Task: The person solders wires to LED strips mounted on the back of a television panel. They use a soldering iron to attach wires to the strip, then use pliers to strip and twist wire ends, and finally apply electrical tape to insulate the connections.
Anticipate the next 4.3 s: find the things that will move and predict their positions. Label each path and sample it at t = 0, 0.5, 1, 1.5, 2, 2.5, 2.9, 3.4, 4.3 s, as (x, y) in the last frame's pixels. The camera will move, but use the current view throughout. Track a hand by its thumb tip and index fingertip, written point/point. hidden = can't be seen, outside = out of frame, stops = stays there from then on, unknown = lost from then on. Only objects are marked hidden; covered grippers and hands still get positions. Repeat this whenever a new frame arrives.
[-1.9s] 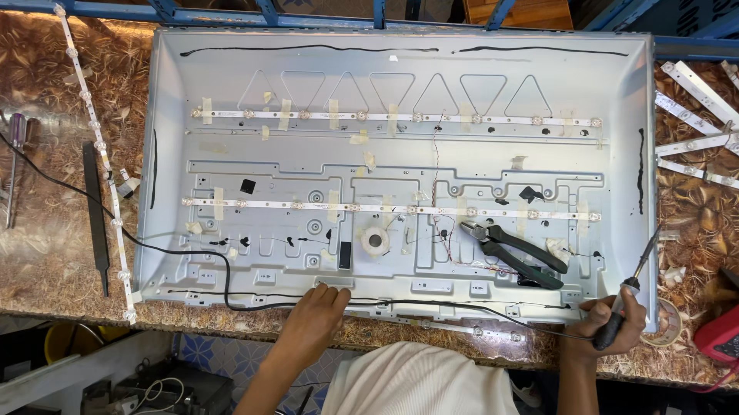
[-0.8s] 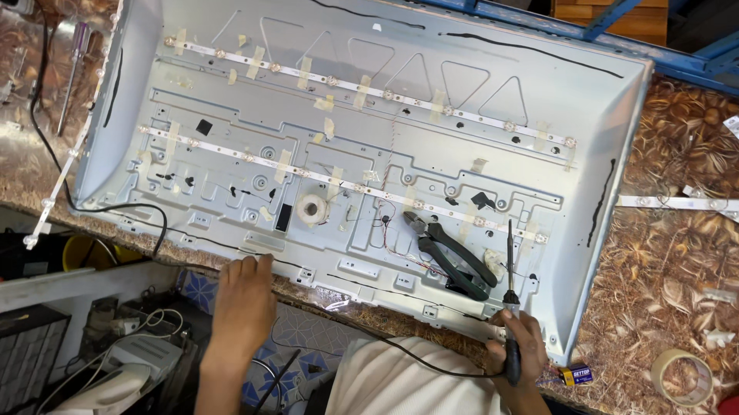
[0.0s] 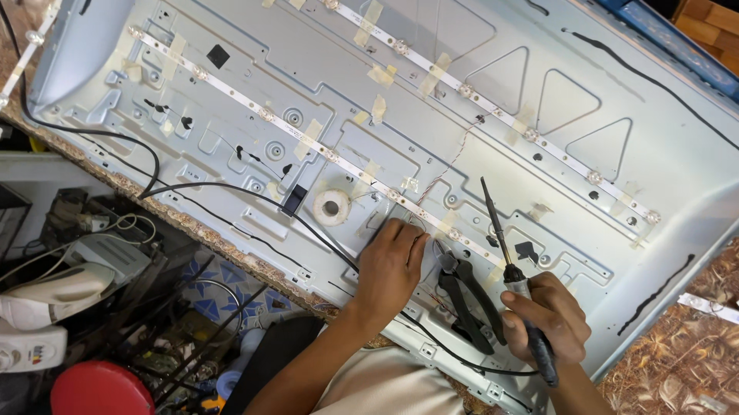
soldering iron: (517, 288) (508, 269) (489, 263) (485, 268) (481, 267) (475, 265) (474, 267) (470, 267) (468, 267)
right hand: (511, 315)/(512, 297) (502, 286)/(514, 275) (486, 273)/(485, 270) (480, 277)/(486, 283) (478, 275)/(481, 281) (470, 272)/(477, 282) (473, 275)/(470, 284) (468, 274)/(471, 286) (464, 275)/(465, 286)

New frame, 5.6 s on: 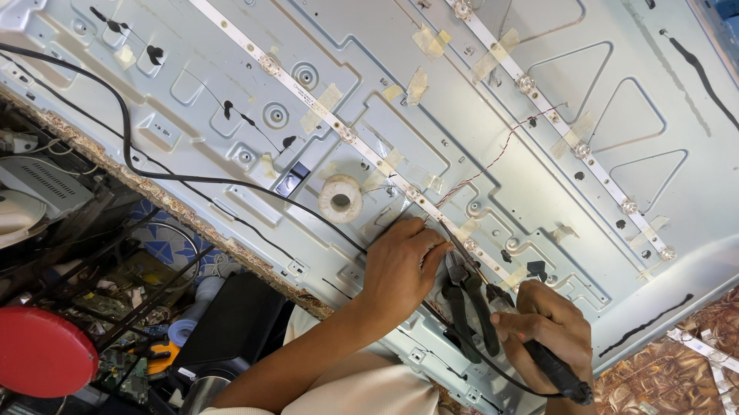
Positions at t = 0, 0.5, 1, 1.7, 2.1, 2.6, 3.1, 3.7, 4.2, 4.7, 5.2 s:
soldering iron: (508, 307) (511, 307) (508, 308) (520, 317) (544, 320) outside outside (580, 373) (536, 313) (518, 304) (521, 305)
thin red and black lead wire: (446, 235) (445, 235) (444, 236) (446, 237) (448, 237) (460, 244) (460, 245) (464, 244) (452, 237) stops
left hand: (449, 245)/(438, 252) (448, 244)/(439, 251) (449, 245)/(439, 251) (449, 245)/(441, 249) (449, 243)/(440, 249) (458, 251)/(452, 253) (458, 252)/(452, 254) (463, 248)/(457, 252) (454, 243)/(447, 243) (449, 242)/(438, 247) (447, 241)/(438, 248)
right hand: (506, 314)/(502, 331) (508, 316)/(503, 325) (515, 317)/(498, 326) (513, 325)/(517, 337) (529, 335)/(531, 330) (582, 400)/(588, 402) (557, 391)/(587, 405) outside/(587, 392) (533, 332)/(531, 324) (517, 322)/(510, 313) (519, 323)/(515, 314)

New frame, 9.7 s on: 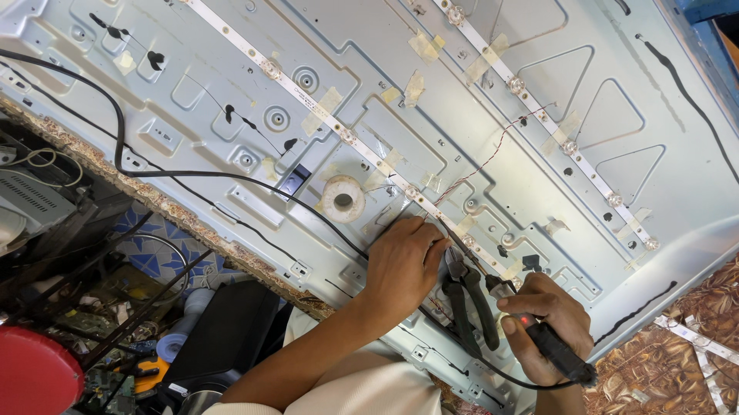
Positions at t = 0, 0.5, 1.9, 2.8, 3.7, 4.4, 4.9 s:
soldering iron: (509, 297) (509, 297) (521, 310) (533, 339) (509, 321) (506, 312) (502, 309)
right hand: (511, 314)/(503, 309) (510, 317)/(504, 310) (521, 326)/(514, 321) (532, 356)/(527, 344) (504, 336)/(498, 331) (504, 329)/(494, 321) (500, 326)/(490, 319)

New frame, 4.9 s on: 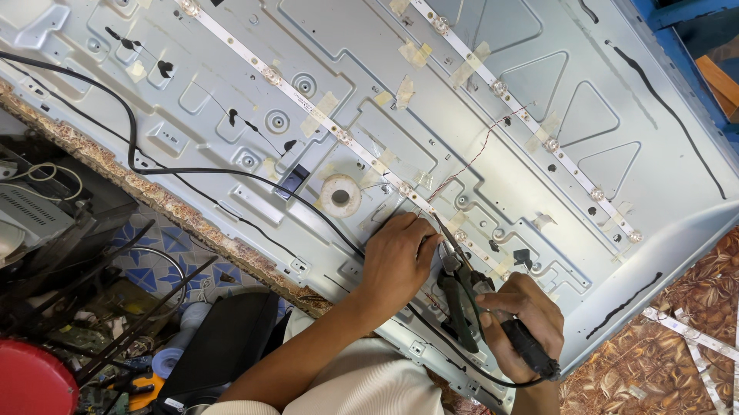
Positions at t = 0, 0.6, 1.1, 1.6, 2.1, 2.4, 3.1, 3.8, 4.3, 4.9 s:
soldering iron: (491, 294) (489, 292) (486, 294) (504, 301) (507, 307) (509, 315) (513, 320) (495, 303) (489, 293) (493, 292)
right hand: (489, 309)/(480, 304) (485, 308)/(477, 303) (484, 311)/(476, 304) (500, 319)/(496, 312) (505, 324)/(500, 319) (505, 334)/(502, 327) (508, 339)/(506, 332) (493, 317)/(486, 313) (485, 309)/(479, 306) (490, 308)/(483, 304)

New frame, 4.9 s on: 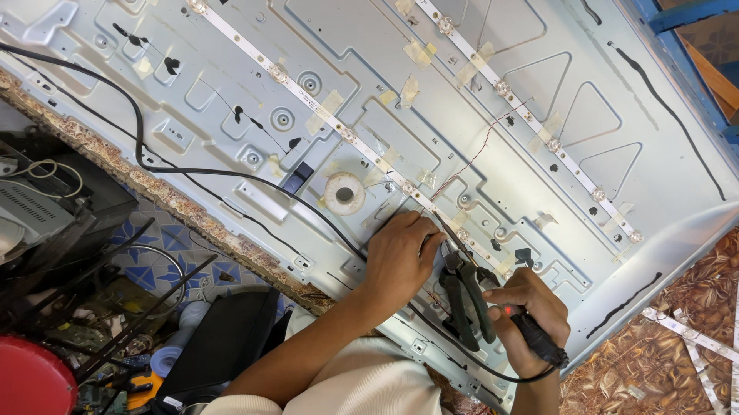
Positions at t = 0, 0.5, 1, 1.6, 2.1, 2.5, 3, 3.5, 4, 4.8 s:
soldering iron: (497, 289) (508, 290) (504, 290) (511, 296) (513, 301) (513, 302) (514, 303) (537, 328) (528, 369) (537, 302)
thin red and black lead wire: (440, 229) (441, 230) (440, 230) (441, 229) (440, 230) (441, 230) (441, 231) (438, 230) (431, 248) (451, 223)
left hand: (440, 236)/(434, 240) (441, 236)/(435, 242) (440, 237)/(435, 241) (441, 235)/(434, 241) (442, 236)/(435, 242) (441, 236)/(436, 241) (439, 238)/(434, 243) (434, 235)/(435, 240) (414, 248)/(423, 237) (444, 224)/(450, 221)
right hand: (494, 305)/(487, 301) (505, 307)/(504, 301) (503, 308)/(500, 303) (508, 314)/(505, 308) (509, 321)/(507, 314) (510, 321)/(508, 314) (511, 321)/(509, 316) (530, 350)/(532, 339) (522, 390)/(526, 376) (516, 326)/(529, 303)

